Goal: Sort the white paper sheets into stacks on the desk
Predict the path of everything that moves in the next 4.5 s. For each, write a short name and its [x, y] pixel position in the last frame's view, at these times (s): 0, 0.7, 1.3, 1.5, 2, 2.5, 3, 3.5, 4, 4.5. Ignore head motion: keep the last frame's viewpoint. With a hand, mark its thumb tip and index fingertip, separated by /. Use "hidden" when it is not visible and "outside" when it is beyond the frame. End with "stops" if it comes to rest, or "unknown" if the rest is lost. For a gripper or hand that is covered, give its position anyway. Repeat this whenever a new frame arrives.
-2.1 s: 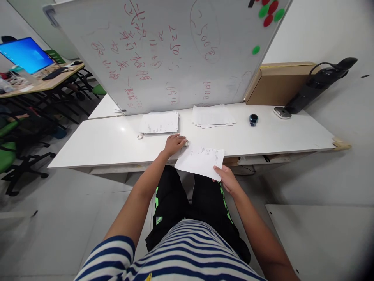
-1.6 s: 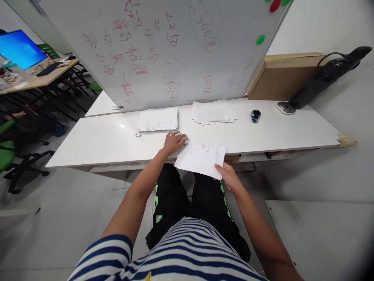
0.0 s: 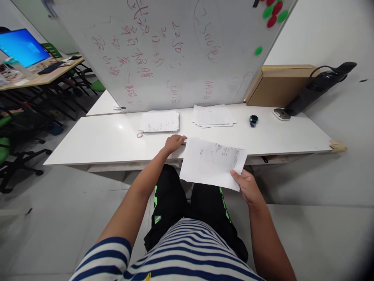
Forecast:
printed white paper sheets: [213, 163] [210, 165] [217, 152] [223, 129] [211, 117] stops
left hand: [183, 137]/[187, 140] [184, 137]/[187, 139] [183, 137]/[182, 143] [189, 141]/[184, 141] [188, 145]/[182, 143] [188, 145]/[182, 142] [188, 144]/[182, 142] [188, 144]/[182, 142] [190, 147]/[183, 142] [190, 146]/[184, 141]
right hand: [231, 171]/[227, 165] [228, 171]/[224, 166] [231, 161]/[229, 157] [235, 134]/[234, 133] [218, 115]/[227, 106] [199, 139]/[202, 129] stops

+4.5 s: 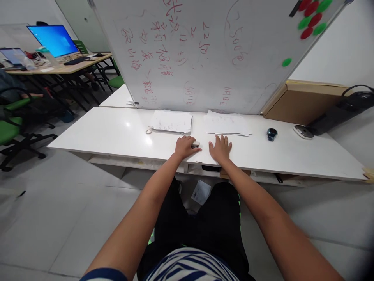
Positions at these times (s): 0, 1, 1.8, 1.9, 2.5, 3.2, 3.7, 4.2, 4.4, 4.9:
left hand: [200, 150]/[194, 143] [197, 142]/[195, 140] [176, 123]/[175, 126] [175, 122]/[173, 124] [167, 117]/[169, 122] [180, 128]/[176, 128] [183, 131]/[180, 128] stops

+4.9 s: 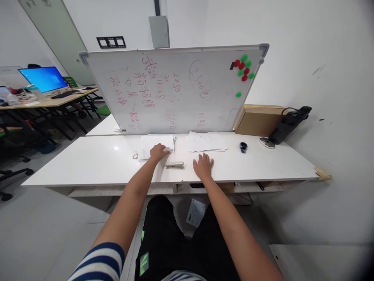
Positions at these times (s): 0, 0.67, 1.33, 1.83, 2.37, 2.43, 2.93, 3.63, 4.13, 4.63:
white paper sheets: [158, 144] [158, 137] [220, 227] [241, 230] [233, 225] [233, 225] [217, 212] [195, 210] [194, 208] [216, 208]
white paper sheet: hidden hidden [156, 144] [156, 144] [163, 145] [163, 145] [181, 150] [194, 211] [192, 207] hidden
left hand: [170, 152]/[166, 149] [162, 137]/[160, 140] [187, 174]/[187, 168] [166, 153]/[165, 152] [161, 147]/[160, 150] [160, 146]/[159, 149] [178, 164]/[176, 165] [201, 243]/[203, 226] [199, 225]/[206, 221] [191, 194]/[196, 184]
right hand: [196, 160]/[199, 156] [195, 159]/[198, 154] [231, 241]/[231, 241] [240, 240]/[239, 238] [237, 236]/[235, 234] [236, 236]/[236, 234] [227, 223]/[227, 219] [212, 213]/[208, 205] [217, 215]/[208, 212] [224, 217]/[222, 213]

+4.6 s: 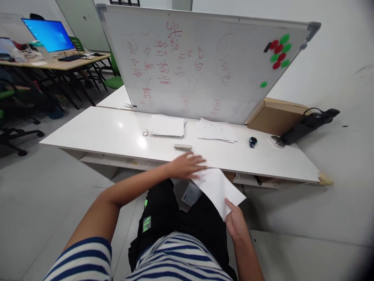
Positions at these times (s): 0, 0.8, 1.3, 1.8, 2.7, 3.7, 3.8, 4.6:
white paper sheets: [219, 190] [221, 199] [217, 200] [212, 199] [203, 190] [197, 194] [197, 192] [180, 149]
white paper sheet: [167, 126] [175, 127] [174, 125] [186, 140] [204, 190] hidden hidden hidden
left hand: [198, 175]/[205, 167] [168, 130]/[169, 131] [168, 124]/[167, 125] [181, 156]/[181, 155] [203, 220]/[209, 209] [186, 176]/[179, 161] [181, 176]/[180, 168] [175, 150]/[175, 149]
right hand: [225, 199]/[222, 196] [230, 211]/[229, 212] [226, 213]/[225, 213] [223, 209]/[221, 208] [218, 200]/[213, 193] [213, 202]/[209, 197] [212, 202]/[208, 196] [187, 157]/[184, 153]

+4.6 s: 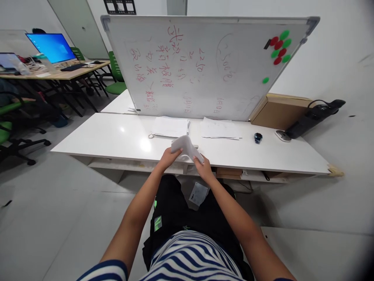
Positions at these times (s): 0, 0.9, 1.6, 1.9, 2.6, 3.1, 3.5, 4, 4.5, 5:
white paper sheets: [187, 148] [207, 158] [219, 169] [213, 169] [211, 169] [211, 170] [212, 170] [212, 171] stops
left hand: [182, 149]/[182, 149] [196, 158]/[195, 158] [194, 143]/[193, 149] [196, 143]/[194, 147] [206, 142]/[199, 133] [206, 141]/[199, 135] [205, 143]/[199, 136] [205, 143]/[200, 138] [205, 145]/[201, 139] [206, 141]/[201, 139]
right hand: [194, 156]/[191, 152] [213, 170]/[212, 168] [222, 178]/[220, 177] [217, 176]/[215, 176] [215, 177]/[213, 177] [215, 179]/[213, 179] stops

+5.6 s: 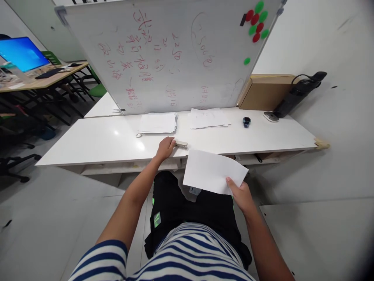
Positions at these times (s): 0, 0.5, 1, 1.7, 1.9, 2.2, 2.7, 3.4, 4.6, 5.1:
white paper sheets: [213, 172] [207, 174] [211, 167] [195, 112] [191, 115] stops
white paper sheet: [158, 123] [158, 123] [158, 123] [158, 123] [158, 123] [158, 123] [158, 123] [157, 122] [156, 121] [156, 111]
left hand: [174, 141]/[175, 139] [175, 142]/[176, 138] [179, 147]/[176, 141] [177, 144]/[175, 140] stops
right hand: [226, 179]/[225, 178] [220, 179]/[220, 177] [223, 175]/[224, 176] [215, 118]/[215, 118] [213, 121]/[211, 121] [206, 119]/[211, 105] [164, 134]/[164, 131] [170, 133]/[166, 132] [167, 123]/[166, 120] [170, 113]/[171, 110]

